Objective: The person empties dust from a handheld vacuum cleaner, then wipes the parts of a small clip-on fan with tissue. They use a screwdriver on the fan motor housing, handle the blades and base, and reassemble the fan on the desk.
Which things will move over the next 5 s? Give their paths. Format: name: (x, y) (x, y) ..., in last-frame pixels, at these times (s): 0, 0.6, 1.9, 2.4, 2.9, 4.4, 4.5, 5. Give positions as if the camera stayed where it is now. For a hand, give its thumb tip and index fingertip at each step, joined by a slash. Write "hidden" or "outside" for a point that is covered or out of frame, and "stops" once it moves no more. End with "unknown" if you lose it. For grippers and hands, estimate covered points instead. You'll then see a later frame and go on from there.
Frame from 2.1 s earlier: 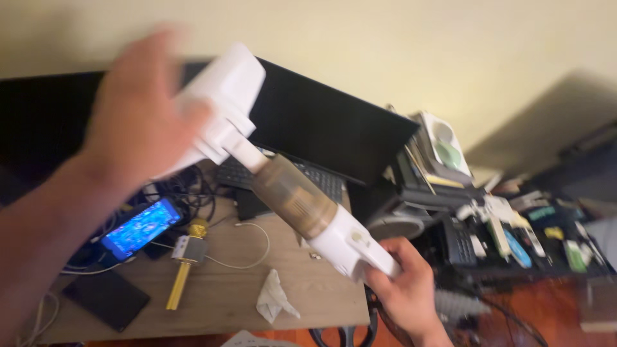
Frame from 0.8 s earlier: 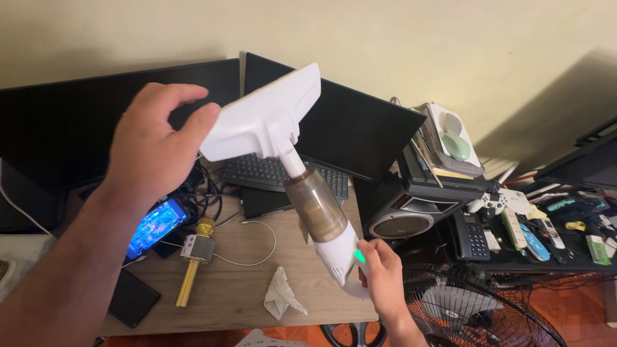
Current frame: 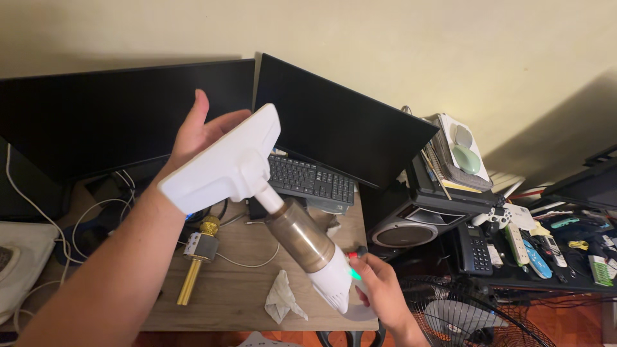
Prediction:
white handheld vacuum cleaner: (293, 227) (291, 229) (422, 253) outside outside outside (599, 343) (551, 308)
left hand: (197, 93)/(253, 115) (197, 103)/(260, 124) (395, 122)/(427, 130) outside outside outside (575, 346)/outside (558, 312)/(547, 320)
right hand: (355, 259)/(351, 274) (352, 259)/(347, 275) (488, 331)/(470, 343) outside outside outside outside outside/(588, 343)

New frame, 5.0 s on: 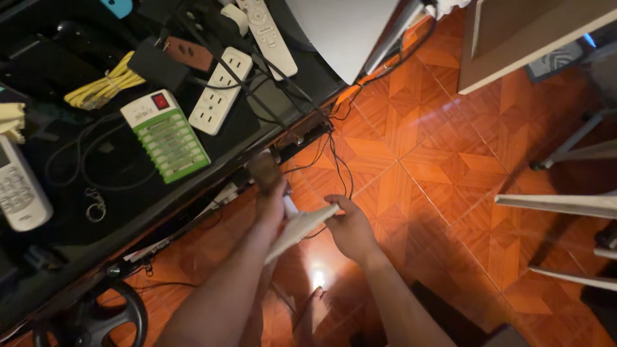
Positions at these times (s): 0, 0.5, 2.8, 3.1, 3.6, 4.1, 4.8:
left hand: (284, 175)/(289, 186) (271, 149)/(263, 160) outside outside outside outside unknown
right hand: (328, 219)/(328, 202) (289, 161)/(290, 147) unknown

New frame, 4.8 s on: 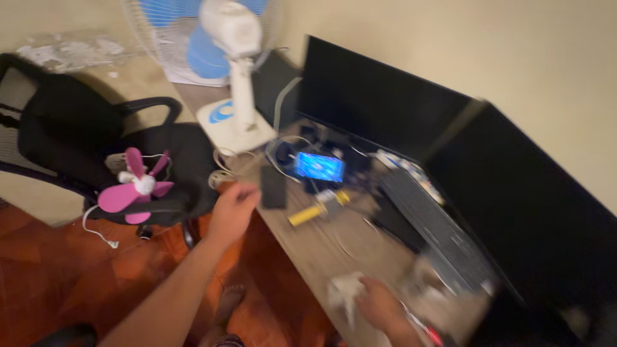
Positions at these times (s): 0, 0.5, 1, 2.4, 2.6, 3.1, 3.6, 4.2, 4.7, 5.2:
clip-on fan with pink blades: (141, 183) (139, 187) (155, 167) (395, 227) (444, 260) (539, 269) outside outside (500, 307) (410, 323)
left hand: (258, 195)/(257, 189) (137, 180)/(121, 187) (126, 165)/(128, 165) (333, 177)/(333, 180) (392, 212)/(397, 213) (387, 150)/(407, 187) (397, 346)/(387, 346) (510, 198)/(505, 206) (562, 142)/(573, 146) (431, 202)/(431, 207)
right hand: (357, 298)/(361, 278) (278, 216)/(281, 205) (271, 215)/(275, 205) (361, 304)/(388, 276) (372, 298)/(399, 270) (452, 242)/(483, 226) outside (540, 308)/(579, 317) (440, 296)/(465, 304) (375, 315)/(400, 322)

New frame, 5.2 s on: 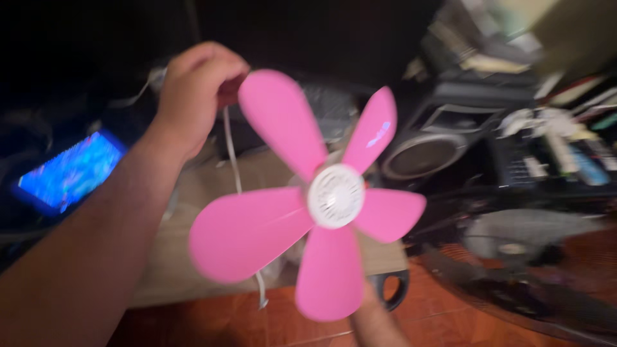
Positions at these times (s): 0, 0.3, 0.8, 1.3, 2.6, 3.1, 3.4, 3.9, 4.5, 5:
clip-on fan with pink blades: (334, 196) (359, 168) (355, 175) (478, 25) outside outside outside outside outside outside
left hand: (234, 64)/(240, 71) (210, 119)/(220, 120) (225, 161)/(231, 166) (273, 266)/(263, 236) (216, 3)/(237, 33) (319, 96)/(300, 51) (276, 24)/(283, 57) (271, 174)/(255, 183) (137, 39)/(155, 63) (167, 5)/(163, 24)
right hand: (307, 225)/(326, 204) (315, 200)/(339, 179) (306, 193)/(338, 170) (312, 141)/(350, 104) unknown

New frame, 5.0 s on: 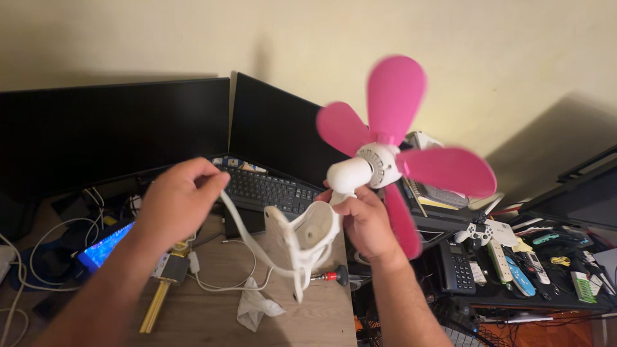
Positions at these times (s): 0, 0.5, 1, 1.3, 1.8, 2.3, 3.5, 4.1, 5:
clip-on fan with pink blades: (371, 168) (351, 165) (356, 164) (355, 165) (297, 222) (262, 229) (222, 182) (236, 173) (247, 181)
thin metal screwdriver: hidden hidden hidden hidden hidden hidden hidden (324, 236) (342, 194)
left hand: (224, 179)/(218, 182) outside/(483, 301) outside (307, 321)/(332, 287) (239, 278)/(234, 263) (256, 273)/(251, 259) (235, 215)/(228, 209) (214, 194)/(240, 191) (226, 194)/(228, 191)
right hand: (341, 208)/(327, 190) (326, 209)/(311, 187) (324, 204)/(310, 182) (326, 208)/(312, 183) (278, 257)/(269, 248) (241, 256)/(235, 249) (293, 282)/(292, 275) (326, 223)/(325, 215) (358, 204)/(352, 193)

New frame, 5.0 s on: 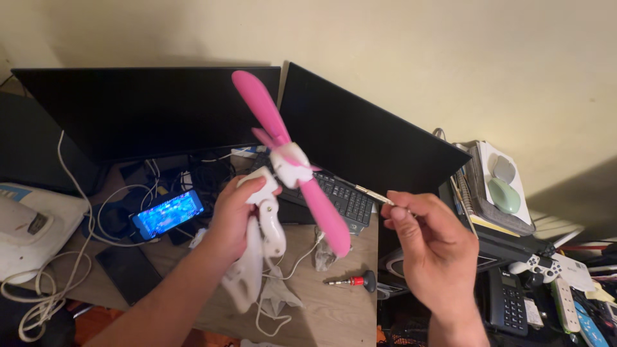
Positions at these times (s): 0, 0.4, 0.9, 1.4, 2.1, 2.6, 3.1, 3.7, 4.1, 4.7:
clip-on fan with pink blades: (283, 170) (259, 164) (271, 173) (276, 171) (279, 168) (280, 174) (285, 174) (289, 179) stops
thin metal screwdriver: (378, 197) (302, 189) (301, 189) (305, 189) (300, 186) (300, 192) (305, 197) (300, 202) stops
left hand: (261, 179)/(265, 177) (259, 181)/(246, 180) (261, 181)/(272, 178) (258, 168)/(278, 164) (277, 168)/(274, 161) (279, 174)/(276, 168) (280, 174)/(274, 164) (280, 177)/(276, 174) (278, 176)/(276, 169) (284, 181)/(278, 171)
right hand: (395, 210)/(390, 197) (316, 199)/(311, 187) (317, 199)/(313, 187) (322, 201)/(319, 190) (307, 192)/(317, 194) (316, 204)/(316, 197) (313, 209)/(316, 208) (305, 205)/(310, 217) (311, 219)/(310, 210) (310, 208)/(313, 218)

